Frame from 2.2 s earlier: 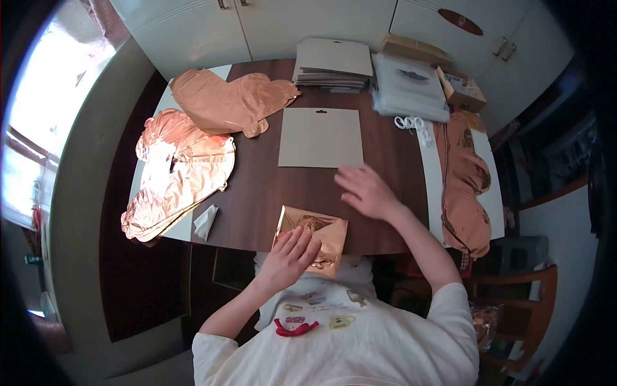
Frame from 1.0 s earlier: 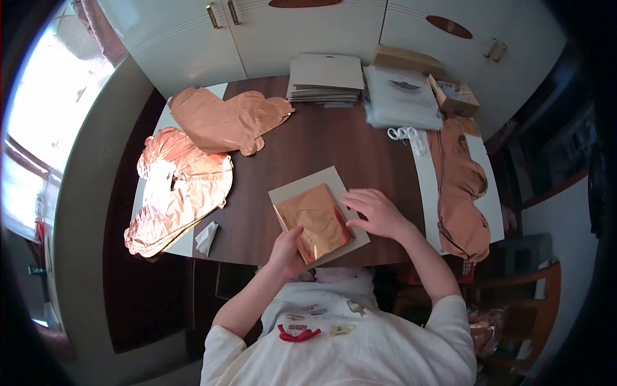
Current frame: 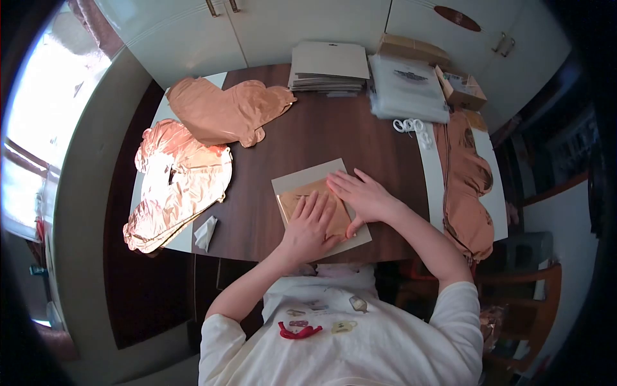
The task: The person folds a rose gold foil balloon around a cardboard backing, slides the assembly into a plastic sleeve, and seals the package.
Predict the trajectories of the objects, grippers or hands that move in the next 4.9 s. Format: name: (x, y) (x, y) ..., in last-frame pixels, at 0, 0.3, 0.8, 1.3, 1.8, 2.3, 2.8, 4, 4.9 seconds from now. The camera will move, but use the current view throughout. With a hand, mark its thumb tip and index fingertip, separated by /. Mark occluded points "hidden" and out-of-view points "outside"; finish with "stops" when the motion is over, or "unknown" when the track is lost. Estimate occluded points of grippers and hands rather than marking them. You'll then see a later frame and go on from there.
folded rose gold foil balloon: (314, 212) (316, 212) (317, 215) (296, 248) (293, 246) (291, 255) (293, 257) (284, 248) (291, 252)
cardboard backing card: (320, 208) (320, 208) (320, 208) (300, 239) (298, 240) (295, 247) (297, 249) (287, 242) (293, 246)
clear plastic sleeve: (408, 86) (408, 86) (408, 86) (408, 86) (408, 86) (408, 84) (412, 74) (330, 188) (333, 192)
left hand: (340, 237)/(332, 201) (337, 241)/(328, 197) (308, 252)/(299, 195) (287, 277)/(283, 269) (287, 267)/(291, 262) (286, 276)/(290, 269) (287, 278)/(293, 272) (282, 269)/(287, 266) (288, 272)/(297, 280)
right hand: (351, 237)/(331, 180) (350, 237)/(331, 181) (355, 241)/(331, 180) (341, 261)/(302, 210) (335, 227)/(309, 178) (414, 100)/(409, 92) (424, 73)/(420, 65) (311, 212)/(315, 210) (332, 220)/(330, 216)

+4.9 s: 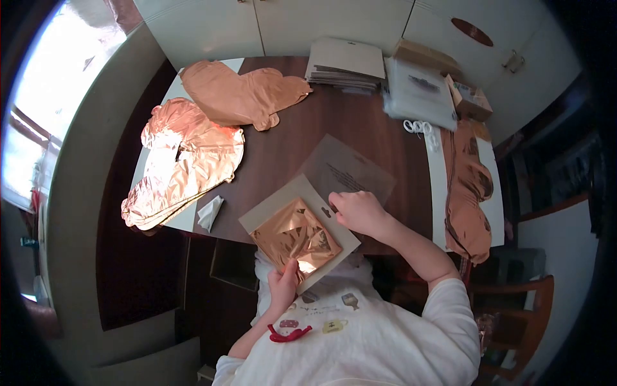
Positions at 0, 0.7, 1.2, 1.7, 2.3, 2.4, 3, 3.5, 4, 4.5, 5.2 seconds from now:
folded rose gold foil balloon: (297, 238) (291, 237) (290, 237) (288, 237) (295, 239) (296, 238) (298, 239) (303, 238) (305, 239) (316, 236) (319, 231)
cardboard backing card: (300, 232) (291, 230) (291, 230) (290, 232) (297, 232) (298, 231) (302, 231) (309, 229) (315, 228) (325, 228) (327, 223)
clear plastic sleeve: (346, 179) (335, 176) (333, 178) (328, 177) (329, 182) (332, 181) (322, 181) (334, 191) (333, 196) (347, 201) (344, 198)
left hand: (292, 258)/(300, 267) (288, 258)/(298, 265) (286, 257)/(296, 265) (286, 257)/(295, 265) (299, 260)/(306, 260) (300, 260)/(306, 260) (307, 257)/(313, 254) (314, 258)/(321, 256) (320, 261)/(326, 259) (311, 259)/(315, 259) (316, 257)/(324, 263)
right hand: (341, 209)/(339, 205) (347, 222)/(348, 219) (350, 230)/(352, 229) (354, 232)/(355, 231) (332, 221)/(332, 216) (328, 219)/(329, 215) (318, 219)/(319, 218) (321, 223)/(322, 221) (305, 228)/(305, 225) (332, 227)/(332, 220) (334, 229)/(335, 228)

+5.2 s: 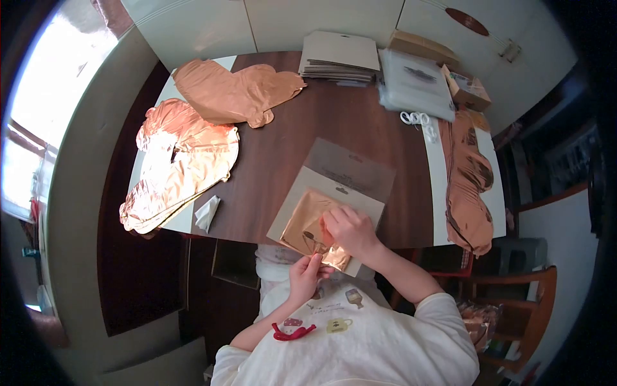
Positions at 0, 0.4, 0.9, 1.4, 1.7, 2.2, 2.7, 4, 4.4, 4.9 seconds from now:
folded rose gold foil balloon: (318, 228) (323, 218) (322, 220) (324, 217) (323, 218) (327, 215) (328, 213) (325, 209) stops
cardboard backing card: (326, 219) (324, 212) (324, 213) (325, 210) (324, 211) (327, 211) (327, 210) (325, 204) stops
clear plastic sleeve: (341, 193) (328, 201) (327, 202) (326, 206) (325, 207) (327, 209) (327, 209) (325, 207) stops
left hand: (316, 254)/(324, 259) (319, 249)/(326, 254) (312, 255)/(316, 257) (314, 253)/(319, 252) (302, 253)/(317, 252) (303, 255)/(319, 255) (313, 258)/(324, 253) (296, 242)/(297, 227) (288, 241)/(294, 227) (291, 237)/(295, 225)
right hand: (333, 225)/(333, 224) (325, 240)/(325, 236) (323, 237)/(326, 236) (323, 243)/(325, 241) (320, 257)/(320, 245) (326, 258)/(323, 245) (330, 252)/(326, 237) (352, 244)/(351, 215) (357, 242)/(352, 225) (357, 241)/(350, 235)

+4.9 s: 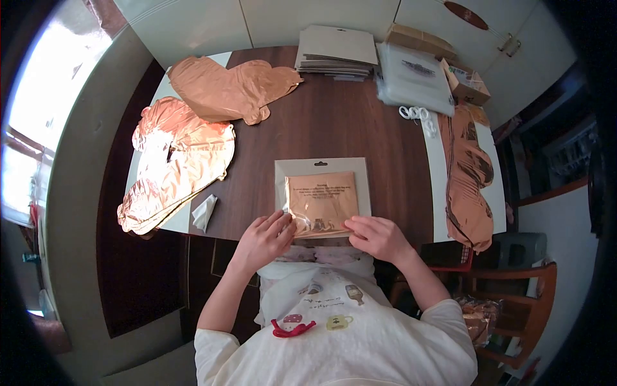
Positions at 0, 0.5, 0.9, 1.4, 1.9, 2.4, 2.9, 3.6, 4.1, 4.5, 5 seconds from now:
folded rose gold foil balloon: (323, 204) (323, 202) (319, 201) (320, 200) (328, 191) (332, 188) (331, 189) (330, 191) (332, 191) stops
cardboard backing card: (322, 199) (322, 197) (321, 196) (323, 196) (331, 188) (337, 186) (336, 186) (337, 187) (339, 187) (341, 187) (334, 187)
clear plastic sleeve: (322, 202) (322, 200) (321, 199) (323, 199) (331, 190) (336, 188) (335, 190) (336, 191) (338, 190) (339, 191) (334, 190)
left hand: (290, 235)/(293, 223) (286, 235)/(287, 226) (285, 237)/(285, 229) (324, 267)/(324, 249) (340, 247)/(316, 211) (344, 230)/(329, 188) (341, 231)/(327, 198) (334, 236)/(319, 208) (326, 212)/(329, 164) (329, 216)/(329, 163) (317, 226)/(311, 170)
right hand: (356, 238)/(349, 233) (348, 230)/(343, 224) (336, 232)/(334, 224) (338, 231)/(334, 226) (336, 231)/(333, 226) (336, 225)/(334, 219) (335, 227)/(335, 217) (328, 214)/(337, 168) (330, 222)/(337, 168) (349, 227)/(369, 175) (361, 225)/(375, 170)

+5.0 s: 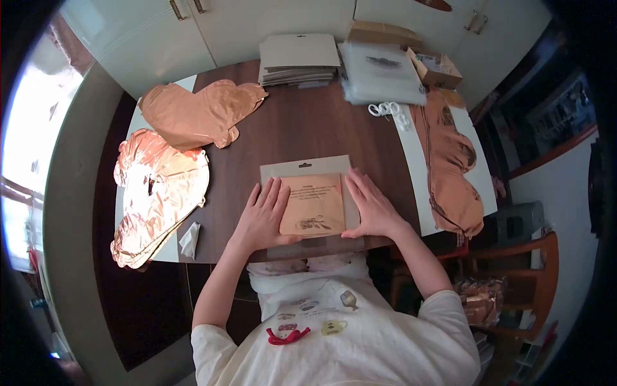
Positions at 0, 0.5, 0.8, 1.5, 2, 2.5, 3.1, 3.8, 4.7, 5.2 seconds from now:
folded rose gold foil balloon: (311, 205) (306, 209) (304, 209) (303, 198) (313, 199) (313, 206) (307, 215) (309, 216) (299, 219) (299, 219)
cardboard backing card: (309, 198) (305, 203) (303, 203) (304, 195) (317, 200) (317, 214) (310, 219) (313, 217) (298, 212) (298, 212)
clear plastic sleeve: (310, 202) (305, 207) (304, 207) (305, 198) (318, 201) (318, 212) (312, 219) (315, 217) (299, 215) (299, 215)
white ribbon coil: hidden hidden hidden hidden (400, 121) (406, 120) (362, 153) hidden hidden hidden
white ribbon coil: hidden hidden hidden hidden hidden (399, 114) (324, 174) (324, 174) (321, 163) (312, 153)
left hand: (299, 238)/(285, 185) (295, 247)/(284, 199) (294, 249)/(287, 208) (274, 229)/(272, 210) (272, 225)/(266, 222) (270, 230)/(265, 227) (262, 242)/(262, 233) (267, 241)/(267, 233) (278, 256)/(271, 236) (303, 237)/(295, 209)
right hand: (344, 232)/(349, 175) (343, 231)/(339, 206) (344, 231)/(339, 220) (334, 218)/(333, 211) (403, 126)/(404, 124) (406, 122)/(406, 123) (372, 157)/(374, 154) (333, 275)/(330, 262) (337, 168)/(334, 160) (317, 158)/(316, 156)

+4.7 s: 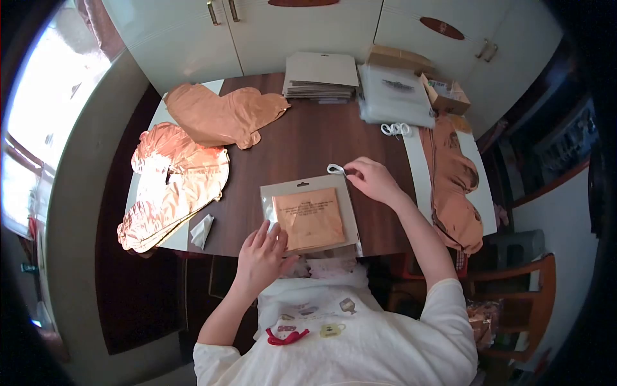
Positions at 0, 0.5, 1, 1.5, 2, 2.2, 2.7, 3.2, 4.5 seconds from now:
white ribbon coil: (335, 170) (330, 157) (319, 175) (323, 198) (322, 212) (326, 210) (372, 164) (397, 142) hidden
left hand: (287, 253)/(283, 232) (313, 235)/(309, 208) (330, 217)/(326, 214) (312, 202)/(304, 201) (316, 205)/(307, 204) (316, 205)/(309, 205) (329, 231)/(329, 227) (297, 241)/(297, 236) (313, 239)/(315, 225)
right hand: (350, 177)/(347, 170) (333, 165)/(332, 162) (322, 184)/(325, 179) (323, 202)/(322, 203) (319, 217)/(316, 209) (327, 210)/(325, 206) (372, 162)/(374, 161) (390, 143)/(394, 143) (336, 111)/(335, 111)

